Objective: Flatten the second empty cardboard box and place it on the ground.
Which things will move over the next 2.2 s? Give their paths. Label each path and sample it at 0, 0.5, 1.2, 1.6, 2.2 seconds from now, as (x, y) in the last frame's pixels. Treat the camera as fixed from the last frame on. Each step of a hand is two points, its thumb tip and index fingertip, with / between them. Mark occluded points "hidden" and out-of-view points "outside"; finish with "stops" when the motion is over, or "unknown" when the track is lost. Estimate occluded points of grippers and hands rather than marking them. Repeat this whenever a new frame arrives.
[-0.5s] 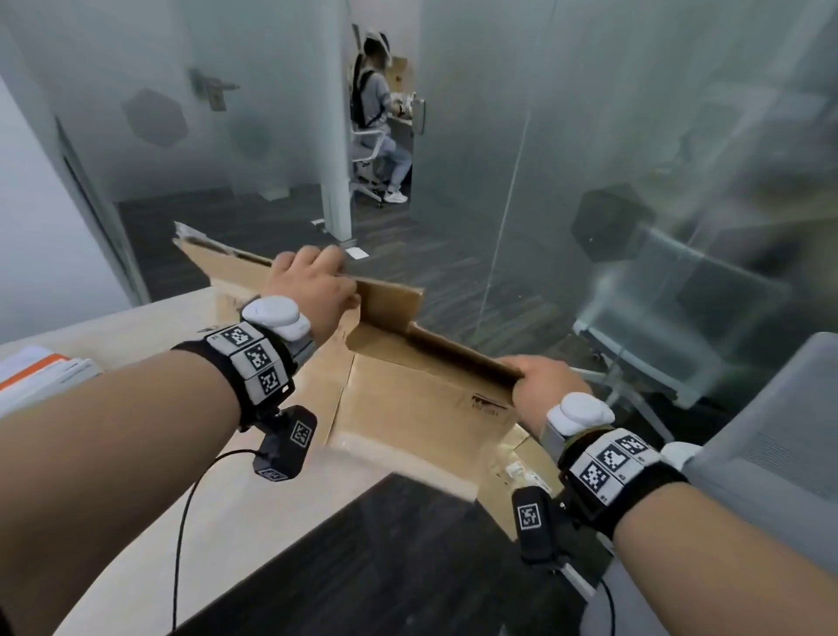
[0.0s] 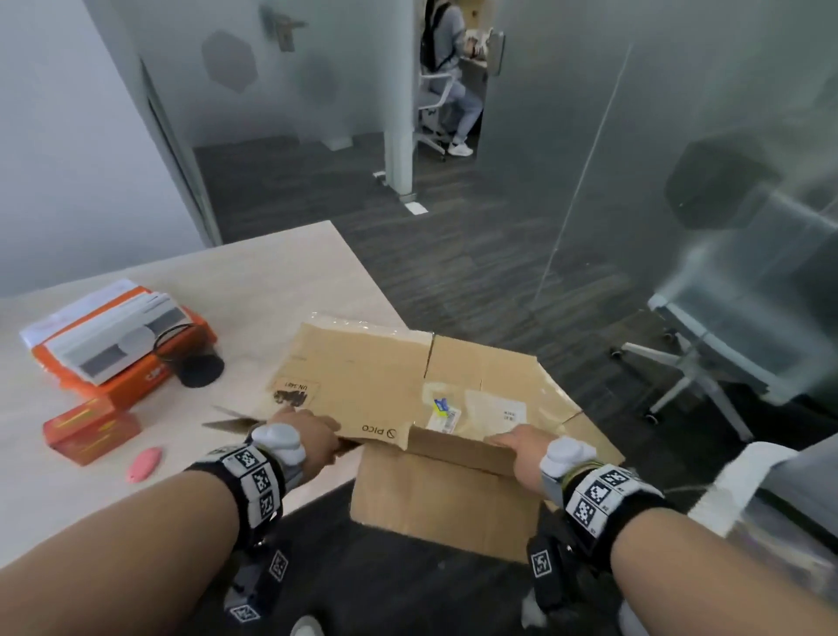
flattened brown cardboard box: (426, 413) (409, 434) (433, 402) (525, 362) (614, 364)
left hand: (332, 458)/(344, 448) (301, 456)/(292, 469) (339, 361)/(317, 359) (443, 300)/(429, 294) (548, 296)/(533, 277)
right hand: (519, 461)/(488, 434) (459, 468)/(472, 469) (534, 420)/(571, 420) (635, 403)/(660, 406) (693, 415)/(694, 419)

